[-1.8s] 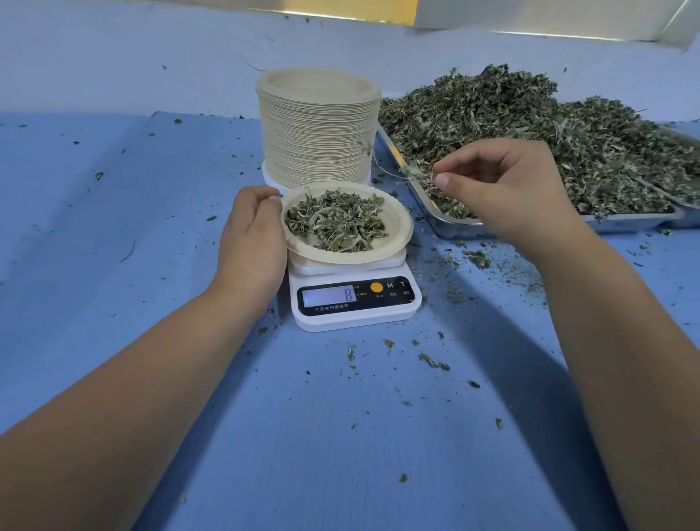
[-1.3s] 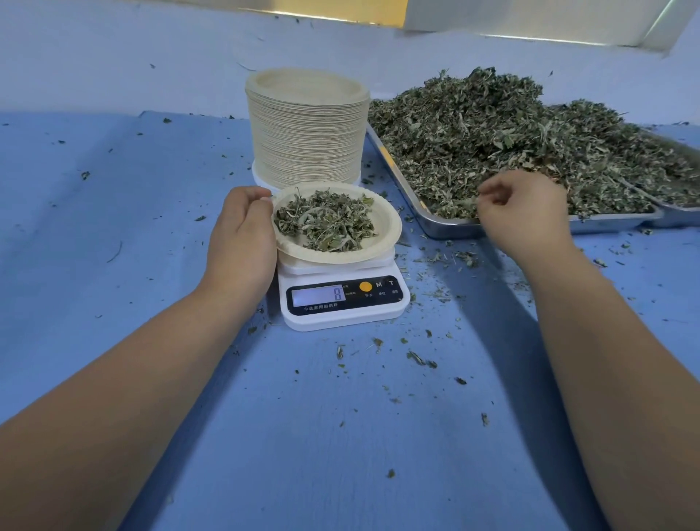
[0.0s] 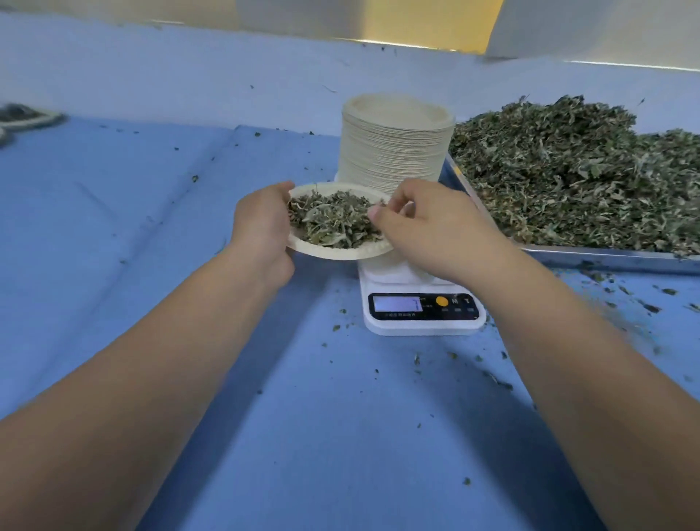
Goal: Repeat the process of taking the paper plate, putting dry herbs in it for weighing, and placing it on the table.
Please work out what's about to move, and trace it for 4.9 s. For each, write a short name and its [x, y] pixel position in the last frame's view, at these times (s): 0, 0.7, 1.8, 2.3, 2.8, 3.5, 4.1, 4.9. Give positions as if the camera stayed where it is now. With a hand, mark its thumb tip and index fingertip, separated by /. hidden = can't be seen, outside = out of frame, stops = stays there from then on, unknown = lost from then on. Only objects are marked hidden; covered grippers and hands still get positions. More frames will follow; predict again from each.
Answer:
paper plate with dried herbs: [340, 221] [118, 210] [73, 126] [83, 120] [88, 120] [95, 121] stops
left hand: [291, 202]/[298, 195] [25, 195]/[35, 200] [35, 189]/[28, 199] [45, 192]/[50, 199] [42, 190]/[42, 198] [48, 190]/[56, 200] [115, 222]/[119, 242] [410, 127]/[410, 130]
right hand: [372, 203]/[389, 219] [129, 241]/[156, 229] [61, 146]/[77, 155] [60, 141]/[84, 134] [70, 146]/[86, 137] [93, 173]/[112, 158] [145, 227]/[161, 216] [501, 219]/[499, 215]

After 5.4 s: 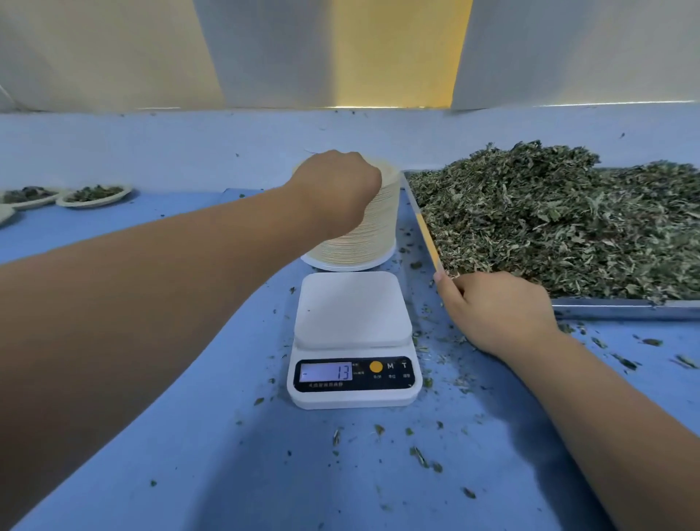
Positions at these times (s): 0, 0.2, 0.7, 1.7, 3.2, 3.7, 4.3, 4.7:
beige paper plate: [361, 170] [360, 171] [358, 170] [388, 276] [347, 296] stops
left hand: [339, 189]/[343, 197] [336, 185]/[342, 195] [340, 193]/[354, 193] [329, 261]/[338, 242] [273, 287]/[285, 265] [275, 287]/[285, 268] [274, 293]/[289, 270] [273, 294]/[289, 269]
right hand: [439, 270]/[469, 309] [439, 272]/[470, 310] [438, 273]/[469, 310] [439, 282]/[434, 249] [447, 261]/[442, 258] [431, 234]/[444, 243] [470, 250]/[453, 253] [423, 260]/[438, 257]

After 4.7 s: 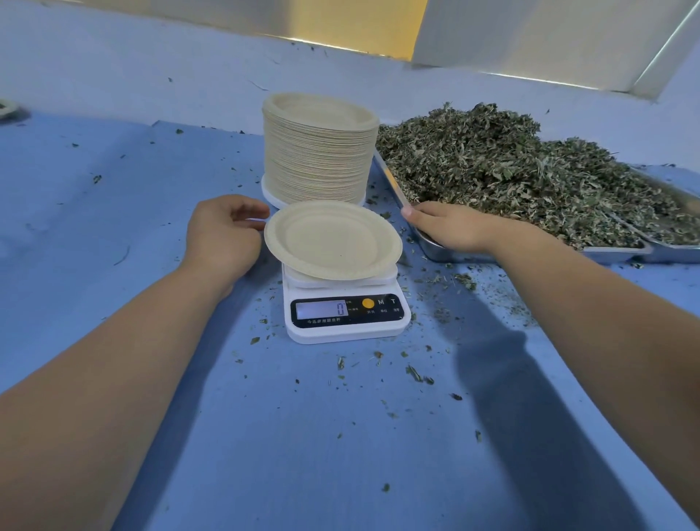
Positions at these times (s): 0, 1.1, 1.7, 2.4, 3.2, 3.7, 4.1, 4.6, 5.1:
handful of dried herbs: [443, 220] [444, 214] [336, 199] [333, 240] stops
thin dried herb sprig: hidden hidden hidden [400, 233] [417, 216] [481, 187] hidden hidden hidden
small clump of dried herbs: hidden hidden hidden hidden hidden hidden hidden [323, 219] [324, 190]
left hand: [247, 238]/[265, 212] [247, 236]/[262, 209] [246, 238]/[270, 215] [247, 242]/[272, 217] [252, 241]/[277, 218] [250, 241]/[277, 220] [253, 240]/[277, 223] [255, 240]/[279, 217] [256, 239]/[281, 215]
right hand: [402, 208]/[408, 208] [455, 174]/[453, 203] [325, 149]/[329, 178] [418, 236]/[391, 212] [438, 212]/[434, 202] [496, 183]/[498, 173] [419, 214]/[405, 209] [302, 224]/[307, 216] [331, 171]/[334, 176]

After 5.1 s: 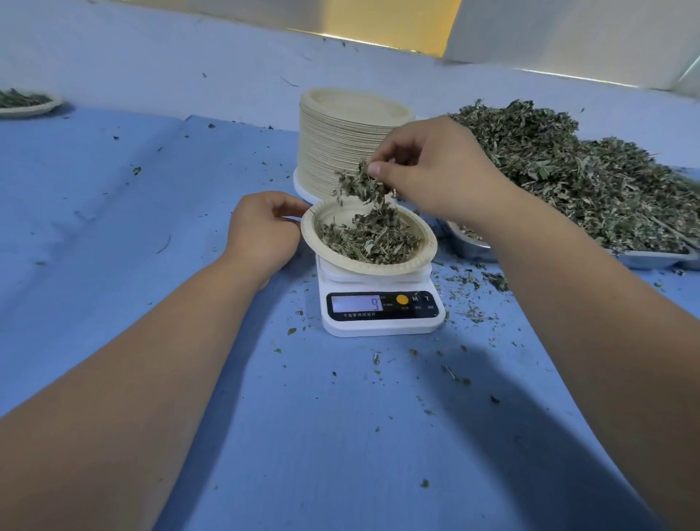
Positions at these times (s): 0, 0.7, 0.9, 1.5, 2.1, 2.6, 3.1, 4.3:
small clump of dried herbs: [362, 185] [378, 187] [378, 181] [372, 185] [386, 161] [374, 179] [387, 170] [475, 215]
right hand: [371, 166]/[372, 171] [390, 163]/[390, 168] [392, 158]/[391, 164] [373, 158]/[375, 169] [389, 130]/[393, 146] [370, 150]/[377, 165] [386, 143]/[392, 157] [481, 191]/[467, 190]

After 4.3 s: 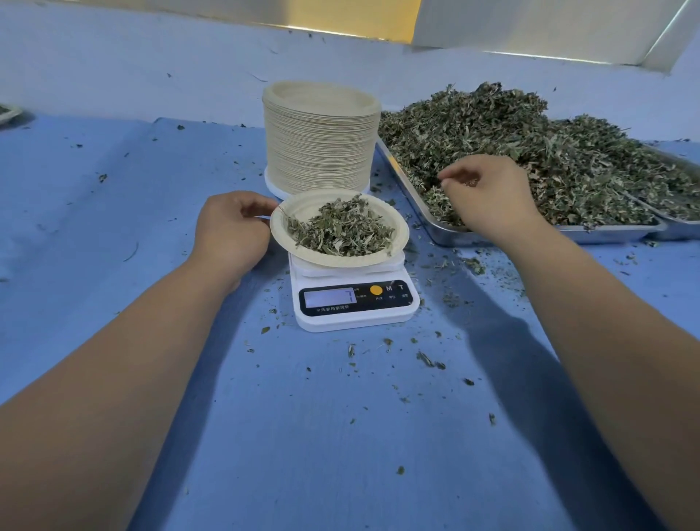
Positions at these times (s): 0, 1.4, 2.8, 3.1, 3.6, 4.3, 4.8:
beige paper plate: [339, 228] [317, 207] [95, 192] outside outside outside outside
handful of dried herbs: [340, 228] [317, 207] [83, 187] outside outside outside outside
left hand: [258, 237]/[286, 210] [267, 200]/[265, 161] [30, 172]/[43, 158] outside outside outside outside
right hand: [451, 176]/[437, 176] [372, 183]/[377, 196] [91, 193]/[138, 178] [5, 251]/[41, 231] outside outside outside

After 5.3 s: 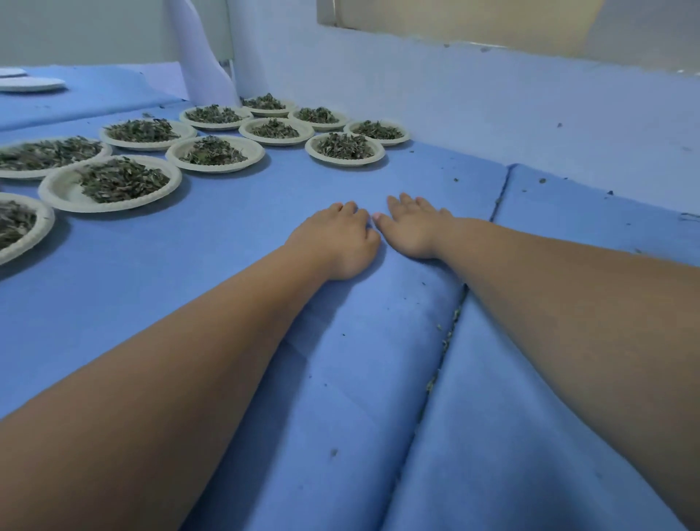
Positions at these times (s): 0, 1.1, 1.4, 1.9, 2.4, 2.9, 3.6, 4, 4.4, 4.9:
left hand: [370, 225]/[358, 229] outside outside outside outside outside outside outside outside outside
right hand: [374, 213]/[390, 195] outside outside outside outside outside outside outside outside outside

